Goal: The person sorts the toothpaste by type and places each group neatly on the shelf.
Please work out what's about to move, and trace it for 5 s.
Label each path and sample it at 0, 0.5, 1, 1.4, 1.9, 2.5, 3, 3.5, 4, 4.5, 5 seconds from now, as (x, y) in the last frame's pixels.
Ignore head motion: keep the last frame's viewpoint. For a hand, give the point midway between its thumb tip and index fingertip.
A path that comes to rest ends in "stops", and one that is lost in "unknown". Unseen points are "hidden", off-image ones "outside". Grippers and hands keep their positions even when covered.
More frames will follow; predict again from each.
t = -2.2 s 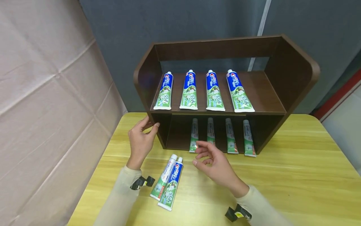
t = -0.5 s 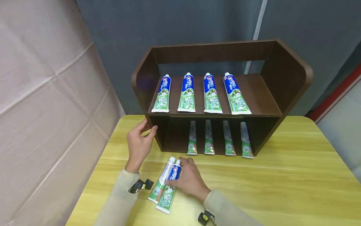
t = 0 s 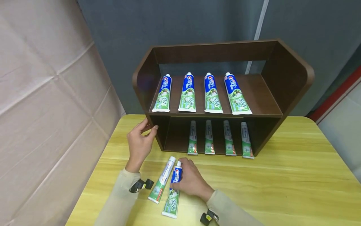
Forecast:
blue and green Crest toothpaste tube: (174, 190) (178, 187) (183, 187) (187, 185) (194, 180) (211, 169) (233, 154) (254, 130) (262, 105) (262, 90) (258, 86)
right hand: (174, 175) (176, 171) (179, 170) (182, 167) (189, 161) (206, 146) (229, 127) (253, 102) (261, 79) (262, 64) (259, 62)

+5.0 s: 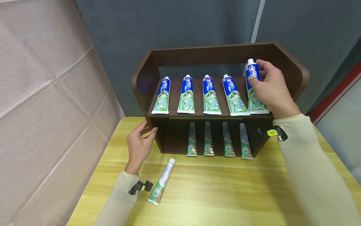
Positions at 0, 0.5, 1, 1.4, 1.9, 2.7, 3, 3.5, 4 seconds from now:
blue and green Crest toothpaste tube: (255, 87) (253, 91) (252, 94) stops
right hand: (256, 64) (254, 71) (253, 75) (253, 74) (252, 78) (237, 101) (230, 115) (207, 135) (186, 152)

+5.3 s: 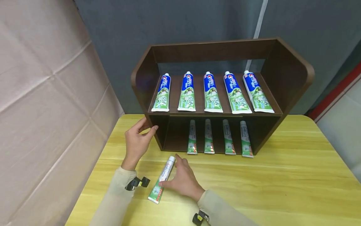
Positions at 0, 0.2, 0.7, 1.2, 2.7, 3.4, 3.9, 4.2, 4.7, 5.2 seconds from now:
slim white and green toothpaste tube: (162, 180) (162, 179) (164, 179) (168, 176) (171, 156) (172, 151) (172, 147) (174, 144) (175, 138) (176, 137)
right hand: (167, 170) (165, 170) (165, 172) (169, 167) (169, 160) (171, 160) (169, 161) (171, 158) (174, 152) (174, 151)

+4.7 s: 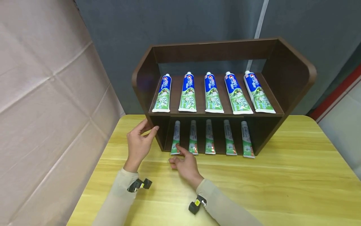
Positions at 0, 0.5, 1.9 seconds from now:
right hand: (174, 153) (175, 151) (181, 163)

